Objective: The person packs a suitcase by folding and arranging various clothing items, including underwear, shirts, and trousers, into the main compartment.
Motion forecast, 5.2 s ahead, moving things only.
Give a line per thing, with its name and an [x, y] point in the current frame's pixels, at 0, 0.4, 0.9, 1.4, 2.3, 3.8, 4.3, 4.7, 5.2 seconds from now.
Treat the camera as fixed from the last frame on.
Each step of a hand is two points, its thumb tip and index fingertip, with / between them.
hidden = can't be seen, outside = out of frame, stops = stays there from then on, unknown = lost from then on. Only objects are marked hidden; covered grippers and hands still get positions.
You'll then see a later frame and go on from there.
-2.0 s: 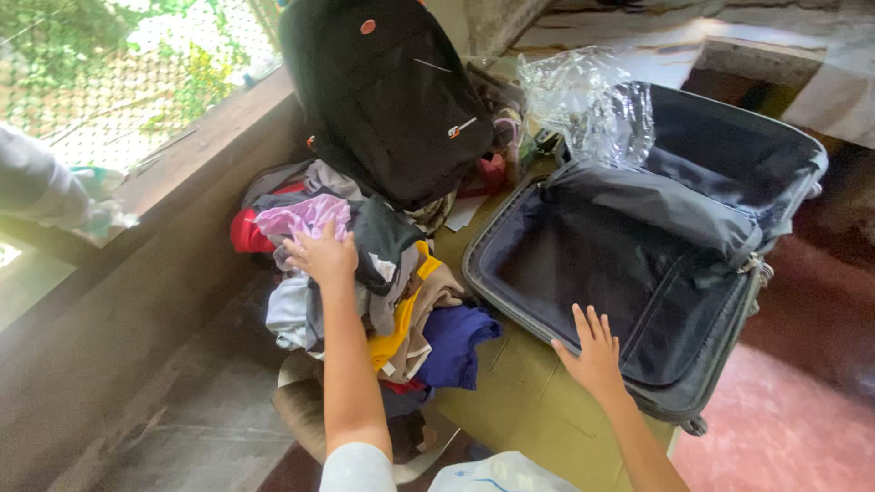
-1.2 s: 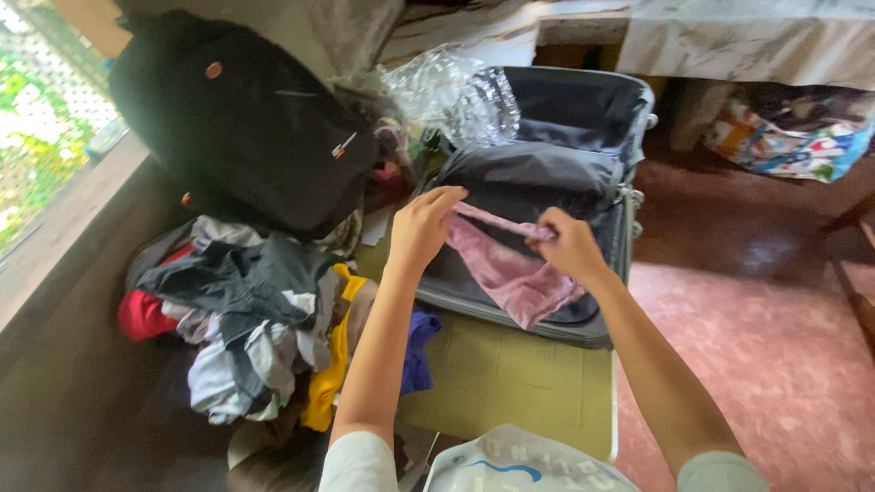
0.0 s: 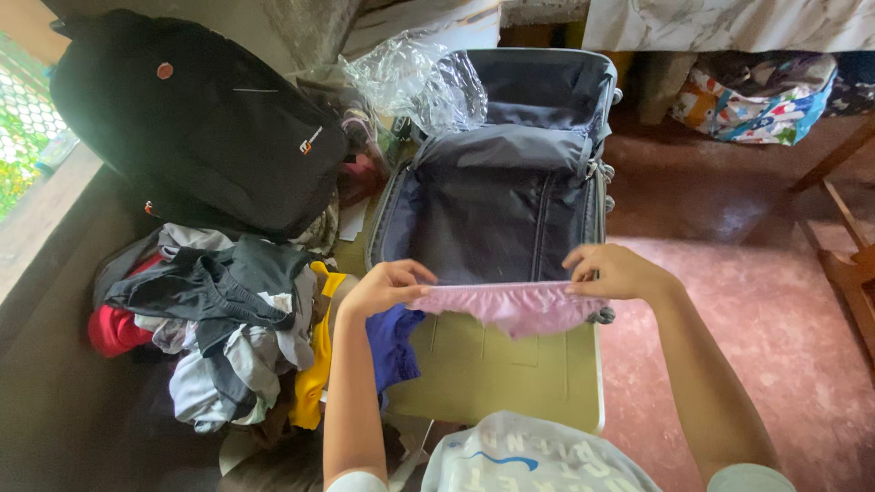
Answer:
pink underwear: [509, 306] [505, 289] [514, 302] [526, 306] [517, 311] [495, 297] [516, 302] [517, 292] [509, 253]
left hand: [422, 290]/[415, 293] [440, 258]/[445, 241] [464, 294]/[459, 278] [472, 306]/[480, 298] [482, 319]/[506, 299] [462, 286]/[455, 280] [517, 298]/[515, 287] [497, 274]/[490, 263] [494, 246]/[504, 247]
right hand: [572, 291]/[576, 285] [561, 266]/[559, 252] [580, 300]/[570, 295] [579, 309]/[563, 302] [550, 313]/[538, 305] [515, 325]/[508, 294] [532, 316]/[531, 306] [555, 297]/[552, 286] [511, 294]/[510, 264]

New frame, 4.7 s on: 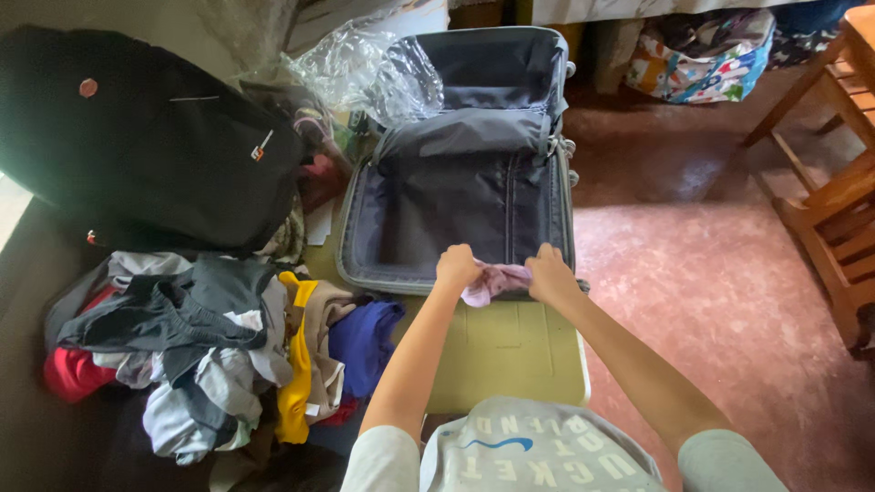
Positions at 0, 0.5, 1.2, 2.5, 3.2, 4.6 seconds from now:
pink underwear: [496, 280] [483, 243] [504, 251] [487, 245] [501, 255] [480, 244]
left hand: [476, 263]/[467, 254] [469, 237]/[479, 237] [487, 259]/[488, 245] [484, 250]/[484, 233] [486, 270]/[492, 251] [466, 251]/[468, 230]
right hand: [535, 281]/[530, 270] [490, 283]/[485, 253] [511, 265]/[512, 252] [491, 257]/[491, 246] [512, 255]/[510, 243] [497, 248]/[493, 231]

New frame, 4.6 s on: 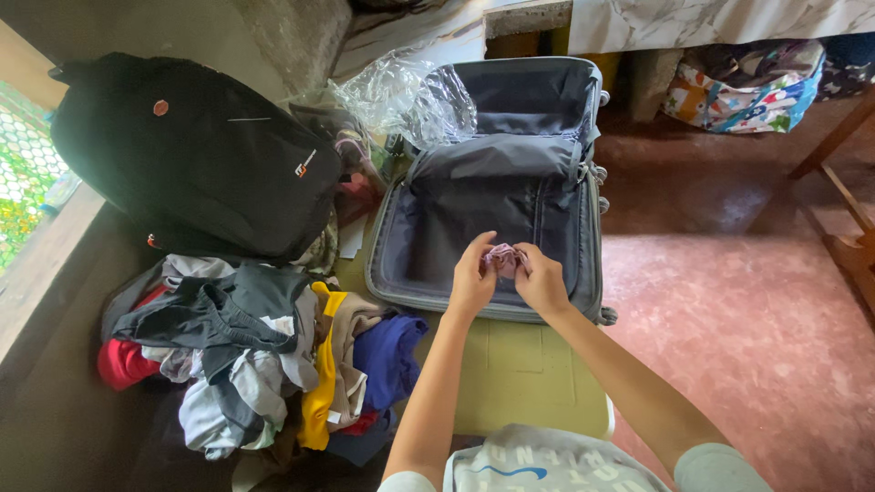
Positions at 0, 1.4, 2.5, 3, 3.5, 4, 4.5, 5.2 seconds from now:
pink underwear: [505, 258] [491, 348] hidden [486, 357] hidden hidden hidden hidden
black underwear: [219, 312] [219, 312] [460, 349] [470, 310] [493, 331] [505, 372] [494, 379] [500, 381]
white and blue patterned garment: [174, 361] [174, 361] [174, 361] [174, 361] [174, 361] [174, 361] [174, 361] [176, 342]
left hand: [490, 264]/[494, 244] [458, 355]/[458, 345] [355, 301]/[349, 294] [441, 283]/[439, 279] [490, 311]/[479, 295] [504, 377]/[496, 348] [326, 325]/[323, 318] [207, 315]/[198, 323]
right hand: [521, 263]/[518, 246] [505, 369]/[494, 361] [473, 296]/[463, 286] [468, 268]/[468, 288] [522, 292]/[488, 304] [517, 352]/[523, 346] [497, 355]/[498, 332] [494, 344]/[492, 331]

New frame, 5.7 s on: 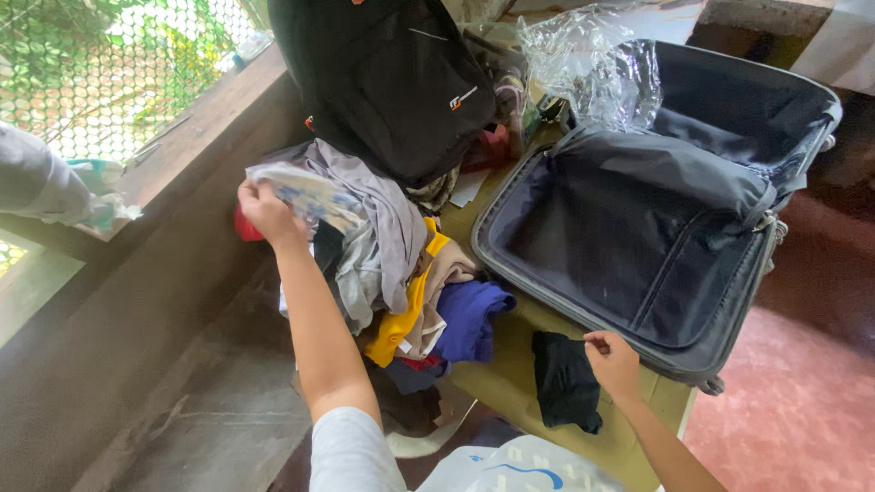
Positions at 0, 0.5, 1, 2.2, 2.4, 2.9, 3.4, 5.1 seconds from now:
black underwear: [565, 381] [549, 414] stops
white and blue patterned garment: [308, 195] [509, 248] [568, 366] [568, 393] stops
gray shirt: [383, 212] [383, 212] [383, 212] [376, 213] [415, 216] [634, 238] [619, 303] [788, 180]
left hand: [261, 176]/[265, 173] [492, 245]/[480, 226] [494, 300]/[496, 301] [370, 255]/[351, 239] [339, 255]/[322, 236] [562, 275]/[555, 189] [618, 188]/[639, 171] [539, 3]/outside
right hand: [588, 343]/[588, 336] [552, 337]/[587, 275] [579, 390]/[555, 357] [422, 209]/[413, 192] [491, 180]/[487, 171] [692, 167]/[679, 156] [657, 254]/[648, 210] outside

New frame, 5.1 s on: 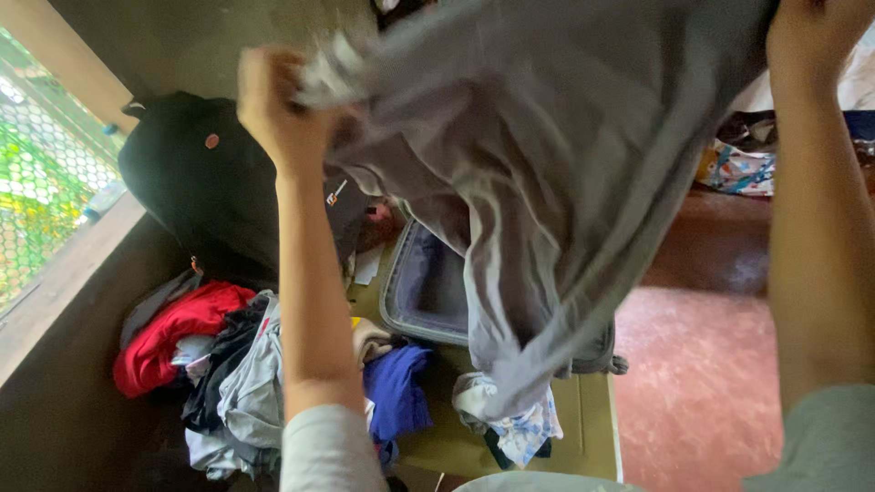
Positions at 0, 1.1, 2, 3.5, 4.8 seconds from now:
gray shirt: [547, 164] [500, 260] [504, 276] [512, 146] [529, 194]
left hand: [334, 94]/[309, 84] [364, 183]/[371, 177] [471, 214]/[484, 182] [412, 164]/[401, 166] [479, 190]/[492, 195]
right hand: [770, 12]/outside [635, 219]/[623, 213] [498, 223]/[484, 184] [543, 75]/[557, 13] [533, 117]/[515, 86]

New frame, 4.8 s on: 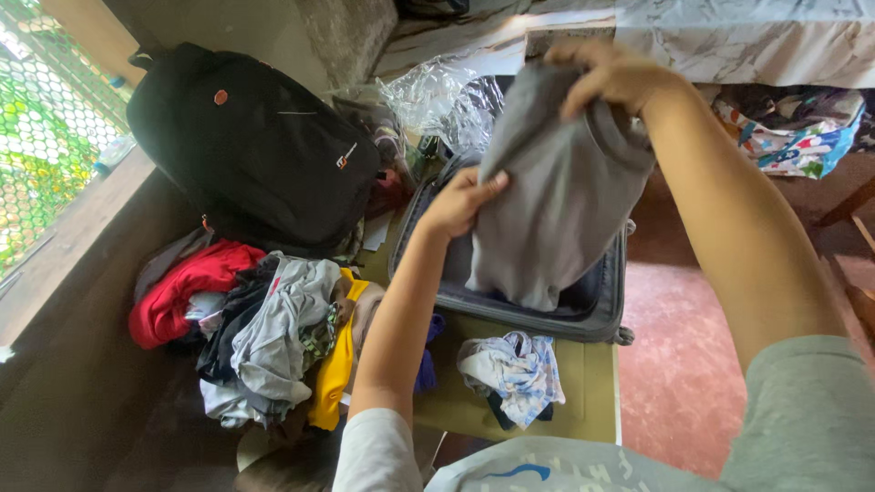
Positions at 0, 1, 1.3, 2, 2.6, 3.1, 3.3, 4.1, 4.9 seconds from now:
gray shirt: [554, 184] [501, 184] [508, 190] [504, 198] [492, 121] [505, 342] [510, 285] [505, 339] [504, 179]
left hand: [503, 178]/[514, 184] [427, 83]/[458, 89] [415, 110]/[447, 114] [453, 133]/[448, 136] [429, 160]/[416, 124] [480, 405]/[484, 362] [471, 317]/[466, 289] [476, 304]/[433, 307] [454, 207]/[459, 220]
right hand: [564, 104]/[547, 71] [609, 119]/[541, 125] [548, 132]/[546, 121] [559, 102]/[552, 107] [574, 126]/[589, 73] [562, 400]/[550, 353] [565, 310]/[556, 272] [521, 296]/[550, 301] [547, 192]/[556, 169]

